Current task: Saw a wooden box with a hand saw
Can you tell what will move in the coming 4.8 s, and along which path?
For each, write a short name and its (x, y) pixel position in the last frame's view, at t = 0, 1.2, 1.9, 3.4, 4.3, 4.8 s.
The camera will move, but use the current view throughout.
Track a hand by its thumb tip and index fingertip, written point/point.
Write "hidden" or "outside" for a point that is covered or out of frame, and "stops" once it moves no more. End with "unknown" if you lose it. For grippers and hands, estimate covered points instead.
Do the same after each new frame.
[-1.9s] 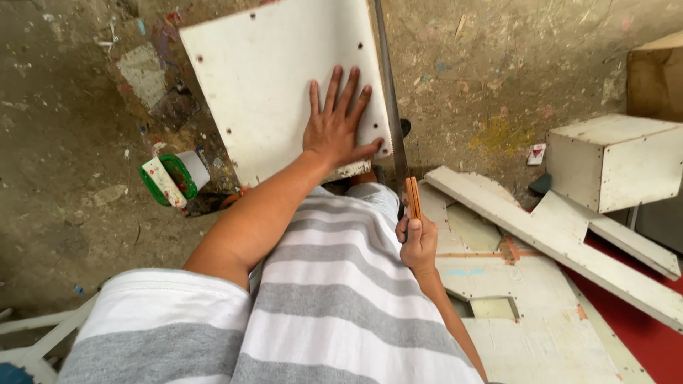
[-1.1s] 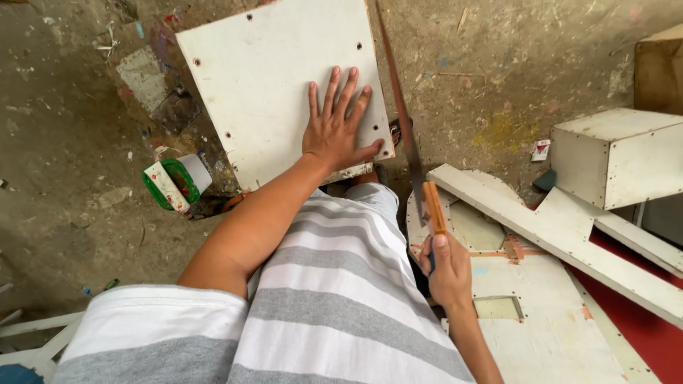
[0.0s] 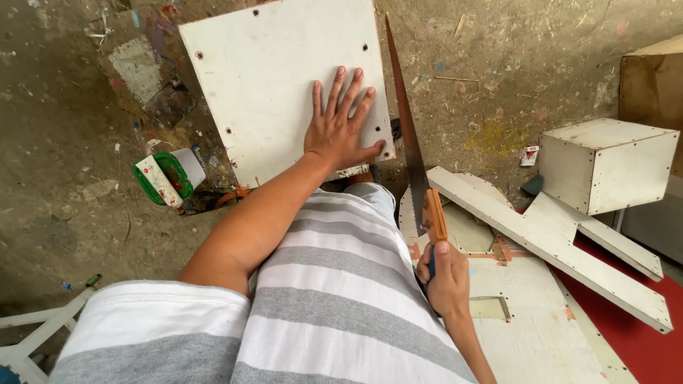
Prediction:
hand saw with orange and blue handle: (415, 165) (402, 136) (403, 180) (409, 163) (407, 194) (403, 168)
right hand: (444, 242)/(425, 268) (421, 215)/(404, 240) (419, 269)/(410, 290) (435, 236)/(417, 261) (429, 259)/(422, 295) (421, 233)/(409, 270)

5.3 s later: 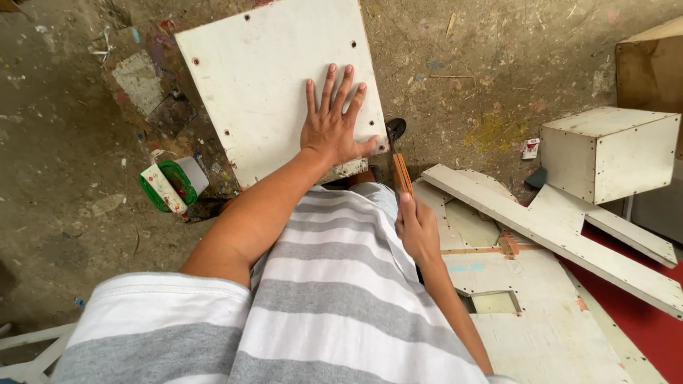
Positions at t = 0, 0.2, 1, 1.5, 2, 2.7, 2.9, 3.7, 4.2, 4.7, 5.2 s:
hand saw with orange and blue handle: (393, 147) (398, 149) (443, 171) (451, 171) (404, 169) (411, 200) (393, 159) (403, 174) (396, 165) (449, 148) (442, 148)
white wooden box with an open side and a red panel: (282, 87) (283, 88) (288, 83) (297, 82) (285, 87) (281, 85) (281, 89) (281, 88) (281, 87) (283, 80) (281, 81)
left hand: (376, 139)/(365, 83) (376, 140)/(366, 85) (385, 154)/(390, 153) (380, 154)/(390, 115) (383, 156)/(374, 112) (384, 152)/(373, 113) (380, 153)/(373, 116) (380, 153)/(373, 114) (384, 155)/(374, 111) (390, 158)/(402, 119) (386, 154)/(397, 133)
right hand: (406, 194)/(398, 224) (423, 214)/(413, 240) (427, 218)/(434, 240) (443, 229)/(440, 246) (432, 243)/(414, 255) (448, 262)/(433, 283) (411, 190)/(403, 212) (435, 232)/(419, 250) (414, 210)/(408, 234) (436, 233)/(443, 245) (438, 222)/(442, 241)

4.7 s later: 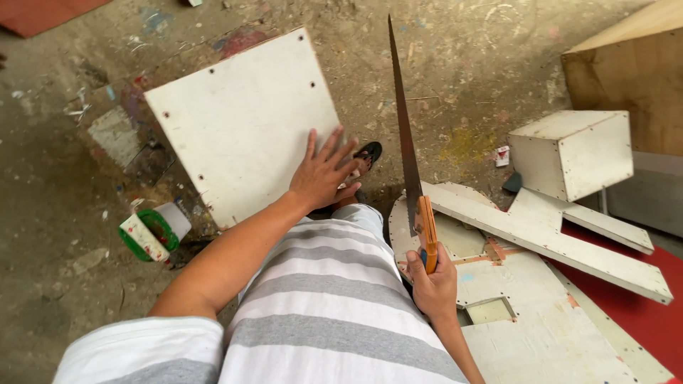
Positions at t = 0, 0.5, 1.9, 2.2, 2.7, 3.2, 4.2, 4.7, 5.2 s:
hand saw with orange and blue handle: (411, 171) (406, 171) (368, 191) (370, 164) (434, 173) (410, 174) (402, 163) (362, 125) (403, 115)
white wooden box with an open side and a red panel: (251, 126) (250, 126) (252, 131) (252, 129) (257, 129) (249, 127) (257, 135) (263, 137) (291, 113)
left hand: (361, 185)/(366, 149) (357, 182)/(364, 161) (348, 181)/(341, 170) (349, 180)/(343, 168) (361, 173)/(362, 173) (360, 176)/(357, 177) (187, 184)/(174, 161) (262, 227)/(243, 208) (288, 217)/(271, 192)
right hand: (411, 252)/(419, 263) (412, 241)/(418, 259) (401, 246)/(392, 274) (408, 222)/(389, 245) (458, 231)/(432, 247) (428, 227)/(410, 245) (397, 223)/(404, 234) (357, 176)/(367, 181) (392, 159)/(402, 163)

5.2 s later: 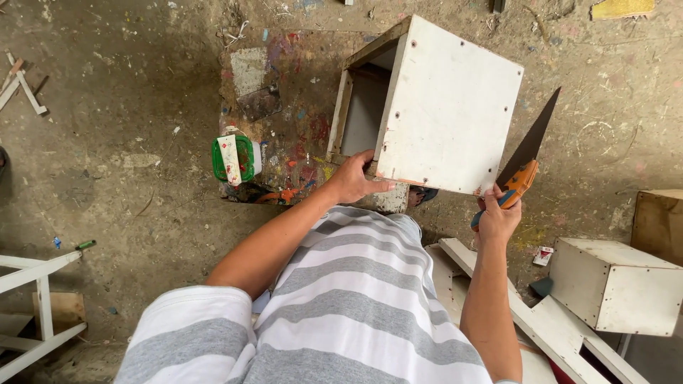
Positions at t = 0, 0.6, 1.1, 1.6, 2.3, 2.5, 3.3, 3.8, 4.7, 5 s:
hand saw with orange and blue handle: (523, 158) (521, 170) (510, 211) (513, 180) (518, 150) (526, 154) (515, 204) (516, 195) (495, 102) (487, 111)
white wooden box with an open side and a red panel: (435, 110) (442, 109) (403, 71) (409, 92) (403, 89) (406, 89) (376, 83) (397, 39) (395, 99) (404, 113)
left hand: (396, 190)/(386, 165) (431, 63)/(423, 72) (425, 140)/(409, 138) (424, 183)/(412, 171) (406, 182)/(395, 174) (403, 190)/(392, 178) (397, 92)/(363, 82) (418, 109)/(384, 85) (405, 196)/(411, 179) (435, 127)/(406, 110)
right hand: (491, 191)/(498, 199) (486, 193)/(490, 203) (480, 231)/(483, 239) (480, 205)/(479, 216) (466, 181)/(474, 193) (469, 181)/(476, 193) (475, 237)/(475, 243) (476, 233)/(475, 242) (431, 148)/(454, 158) (434, 170)/(448, 180)

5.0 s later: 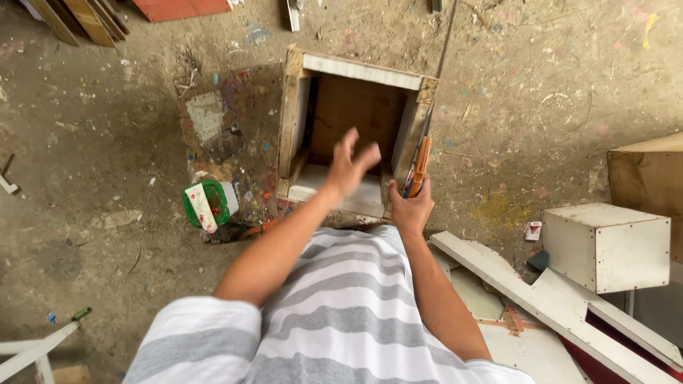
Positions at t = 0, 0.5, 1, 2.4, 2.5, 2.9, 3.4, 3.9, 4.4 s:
hand saw with orange and blue handle: (430, 117) (438, 140) (474, 178) (429, 179) (431, 182) (427, 184) (469, 190) (438, 178) (427, 173)
white wooden box with an open side and a red panel: (354, 133) (360, 135) (351, 105) (356, 130) (356, 132) (353, 141) (355, 158) (354, 161) (363, 163)
left hand: (380, 145)/(355, 131) (357, 81)/(352, 81) (330, 157)/(329, 152) (426, 102)/(424, 79) (427, 101)/(424, 78) (427, 116)/(419, 78) (421, 142)/(420, 122) (425, 135)/(416, 126) (422, 135)/(396, 143)
right hand: (394, 181)/(408, 188) (397, 203)/(415, 208) (441, 227)/(447, 239) (424, 200)/(420, 196) (424, 200)/(422, 198) (413, 210)/(418, 216) (460, 247)/(450, 257) (441, 260)/(427, 273) (427, 273)/(421, 283)

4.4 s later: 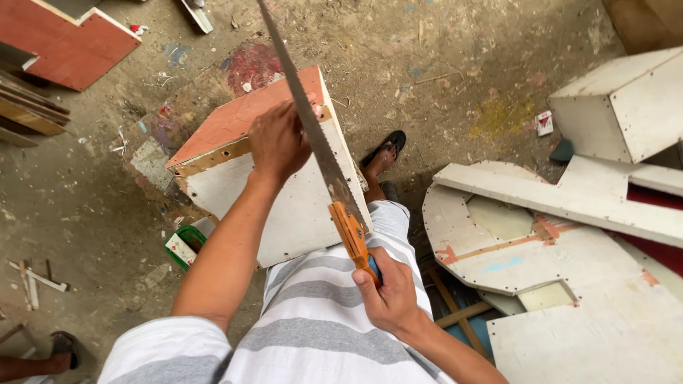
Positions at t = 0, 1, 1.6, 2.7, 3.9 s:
hand saw with orange and blue handle: (326, 160) (342, 162) (352, 170) (349, 164) (306, 85)
white wooden box with an open side and a red panel: (272, 171) (273, 172) (268, 180) (265, 178) (264, 145)
left hand: (318, 113)/(302, 131) (317, 107)/(311, 100) (319, 113)/(313, 107) (323, 125)/(311, 108) (300, 44)/(290, 54)
right hand: (358, 274)/(368, 278) (373, 271)/(371, 269) (389, 270)/(375, 272) (390, 267)/(376, 269) (333, 156)/(343, 178)

